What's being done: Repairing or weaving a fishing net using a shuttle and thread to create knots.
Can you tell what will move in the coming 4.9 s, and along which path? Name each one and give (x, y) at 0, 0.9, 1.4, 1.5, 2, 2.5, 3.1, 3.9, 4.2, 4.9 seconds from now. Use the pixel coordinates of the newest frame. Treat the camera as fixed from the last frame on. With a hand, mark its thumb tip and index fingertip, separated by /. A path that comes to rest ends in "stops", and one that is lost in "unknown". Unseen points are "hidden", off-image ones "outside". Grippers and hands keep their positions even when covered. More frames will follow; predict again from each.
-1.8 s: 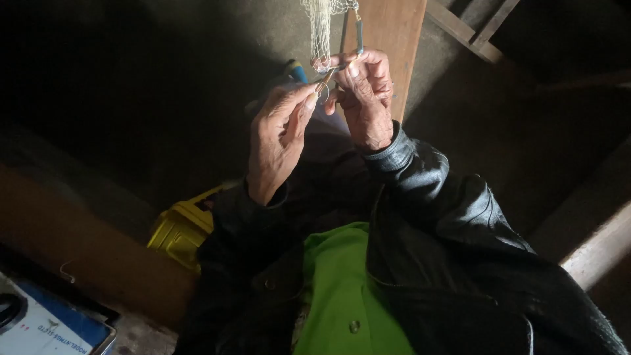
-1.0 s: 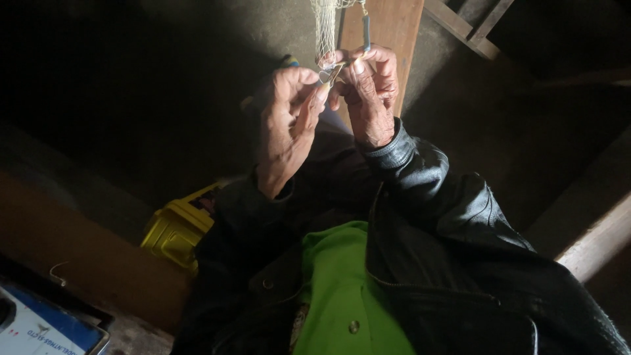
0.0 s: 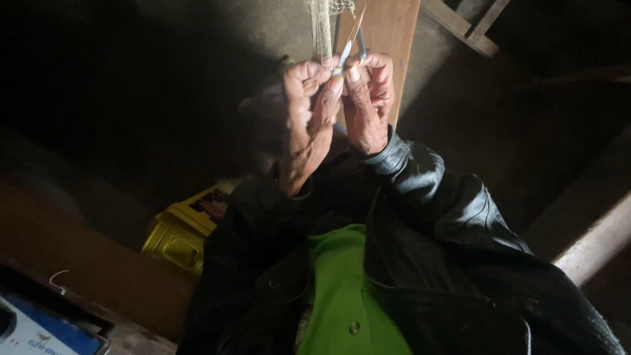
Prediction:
netting shuttle wound with white thread: (342, 59) (349, 29) (340, 27) (337, 10) (272, 104) (290, 113) (299, 121) (295, 121) (295, 124) (283, 87)
white fishing net with sinkers: (324, 34) (342, 7) (327, 47) (316, 52) (320, 40) (320, 42) (323, 43) (318, 44) (312, 44) (302, 40)
left hand: (336, 84)/(324, 73) (359, 39)/(351, 32) (324, 20)/outside outside (231, 56)/(259, 61) (280, 79)/(295, 82) (335, 109)/(339, 104) (333, 102)/(331, 98) (328, 101)/(329, 97) (290, 57)/(300, 46)
right hand: (352, 73)/(356, 64) (346, 72)/(353, 66) (342, 77)/(346, 69) (335, 83)/(336, 77) (344, 81)/(351, 71) (343, 81)/(351, 73) (346, 76)/(350, 70) (340, 82)/(344, 74) (335, 83)/(339, 76) (334, 65)/(326, 56)

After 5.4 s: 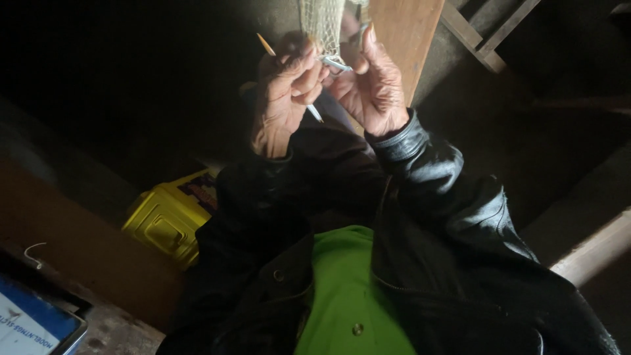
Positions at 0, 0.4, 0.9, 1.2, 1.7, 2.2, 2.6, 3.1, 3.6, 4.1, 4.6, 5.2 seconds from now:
netting shuttle wound with white thread: (292, 79) (286, 88) (280, 91) (280, 89) (284, 86) (291, 86) (294, 94) (314, 129) (323, 134) (308, 139) (314, 138) (338, 139)
white fishing net with sinkers: (325, 28) (326, 31) (331, 31) (331, 35) (334, 38) (338, 37) (348, 35) (353, 36) (344, 35) (346, 30) (357, 30) (363, 37)
left hand: (314, 54)/(315, 48) (308, 65)/(310, 61) (299, 66)/(302, 63) (301, 63)/(303, 61) (309, 62)/(311, 55) (314, 48)/(314, 62) (315, 56)/(330, 72) (346, 107)/(356, 103) (355, 120)/(362, 101) (318, 119)/(310, 137) (318, 112)/(360, 105) (367, 125)/(380, 108)
right hand: (367, 31)/(340, 15) (361, 27)/(352, 30) (360, 46)/(360, 46) (364, 45)/(358, 43) (367, 39)/(360, 36) (366, 41)/(362, 39) (364, 43)/(362, 46) (370, 43)/(369, 45) (373, 48)/(371, 49) (352, 92)/(378, 35) (354, 75)/(393, 29) (369, 75)/(376, 63)

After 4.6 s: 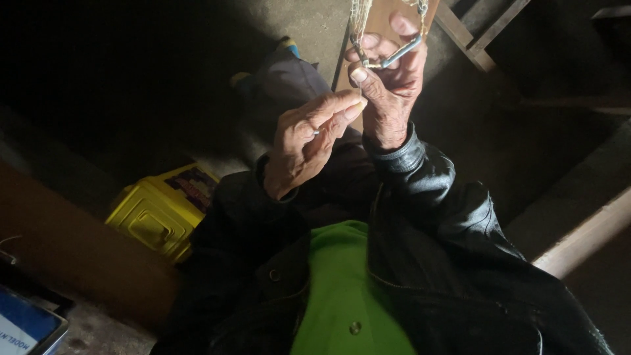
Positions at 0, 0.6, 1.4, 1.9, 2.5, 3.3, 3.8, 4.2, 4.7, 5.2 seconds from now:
netting shuttle wound with white thread: (315, 132) (339, 134) (353, 49) (363, 17) (373, 15) (366, 47) (361, 67) (356, 70) (351, 73) (326, 71)
white fishing net with sinkers: (361, 23) (366, 30) (376, 46) (383, 57) (386, 56) (373, 36) (366, 28) (375, 25) (376, 30) (383, 30)
left hand: (321, 104)/(362, 100) (369, 119)/(382, 102) (403, 54)/(405, 67) (425, 30)/(408, 50) (432, 20)/(368, 59) (405, 56)/(416, 25) (397, 78)/(380, 48) (405, 96)/(392, 77) (364, 71)/(373, 65) (350, 65)/(374, 56)
right hand: (356, 68)/(398, 23) (371, 69)/(379, 57) (369, 77)/(365, 71) (373, 65)/(375, 57) (373, 66)/(375, 60) (382, 78)/(387, 54) (382, 95)/(376, 55) (390, 87)/(388, 57) (381, 64)/(386, 56) (387, 63)/(392, 48)

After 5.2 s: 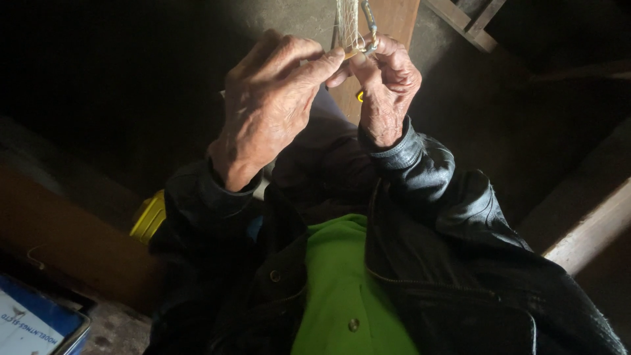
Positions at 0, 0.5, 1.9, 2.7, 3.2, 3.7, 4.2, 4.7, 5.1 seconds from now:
netting shuttle wound with white thread: (296, 71) (297, 70) (302, 68) (299, 70) (302, 72) (301, 74) (304, 71) (305, 71) (310, 73)
left hand: (321, 62)/(338, 51) (323, 58)/(340, 48) (325, 57)/(341, 44) (331, 58)/(347, 44) (333, 57)/(347, 42) (329, 58)/(340, 43) (331, 57)/(344, 43) (332, 59)/(346, 42) (332, 65)/(350, 41)

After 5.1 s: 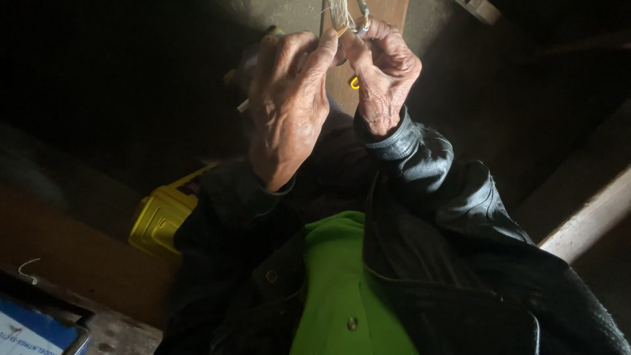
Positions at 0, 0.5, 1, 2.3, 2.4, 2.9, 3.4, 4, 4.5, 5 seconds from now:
netting shuttle wound with white thread: (296, 67) (292, 56) (291, 51) (295, 53) (295, 54) (300, 43) (343, 33) (383, 28) (264, 60) (295, 87)
white fishing net with sinkers: (341, 15) (340, 12) (341, 13) (343, 15) (343, 15) (343, 13) (364, 22) (349, 20) (335, 17) (338, 16)
left hand: (320, 56)/(336, 30) (325, 41)/(334, 23) (328, 48)/(331, 26) (329, 40)/(338, 26) (329, 40)/(339, 25) (337, 40)/(344, 23) (348, 39)/(357, 8) (394, 47)/(412, 21) (248, 43)/(247, 41) (281, 45)/(292, 40)
right hand: (348, 35)/(350, 30) (351, 35)/(353, 28) (351, 36)/(353, 28) (353, 34)/(355, 26) (351, 37)/(356, 27) (354, 36)/(345, 38) (356, 44)/(347, 38) (352, 47)/(350, 44) (344, 42)/(339, 41) (347, 38)/(344, 36)

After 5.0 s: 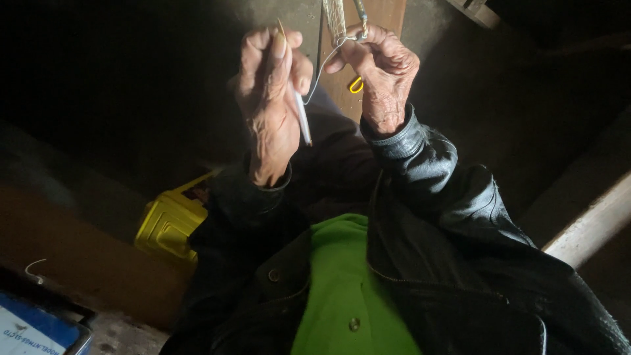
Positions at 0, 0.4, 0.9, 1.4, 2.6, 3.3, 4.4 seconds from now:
netting shuttle wound with white thread: (295, 89) (286, 118) (285, 84) (296, 68) hidden hidden (335, 70)
left hand: (281, 47)/(292, 43) (269, 66)/(291, 67) (309, 58)/(313, 45) (340, 49)/(341, 46) (334, 45)/(339, 30) (334, 43)/(338, 31) (346, 51)/(349, 35)
right hand: (347, 42)/(343, 39) (356, 43)/(355, 38) (349, 48)/(348, 38) (351, 48)/(353, 40) (346, 46)/(351, 36) (347, 44)/(352, 33) (353, 43)/(359, 35)

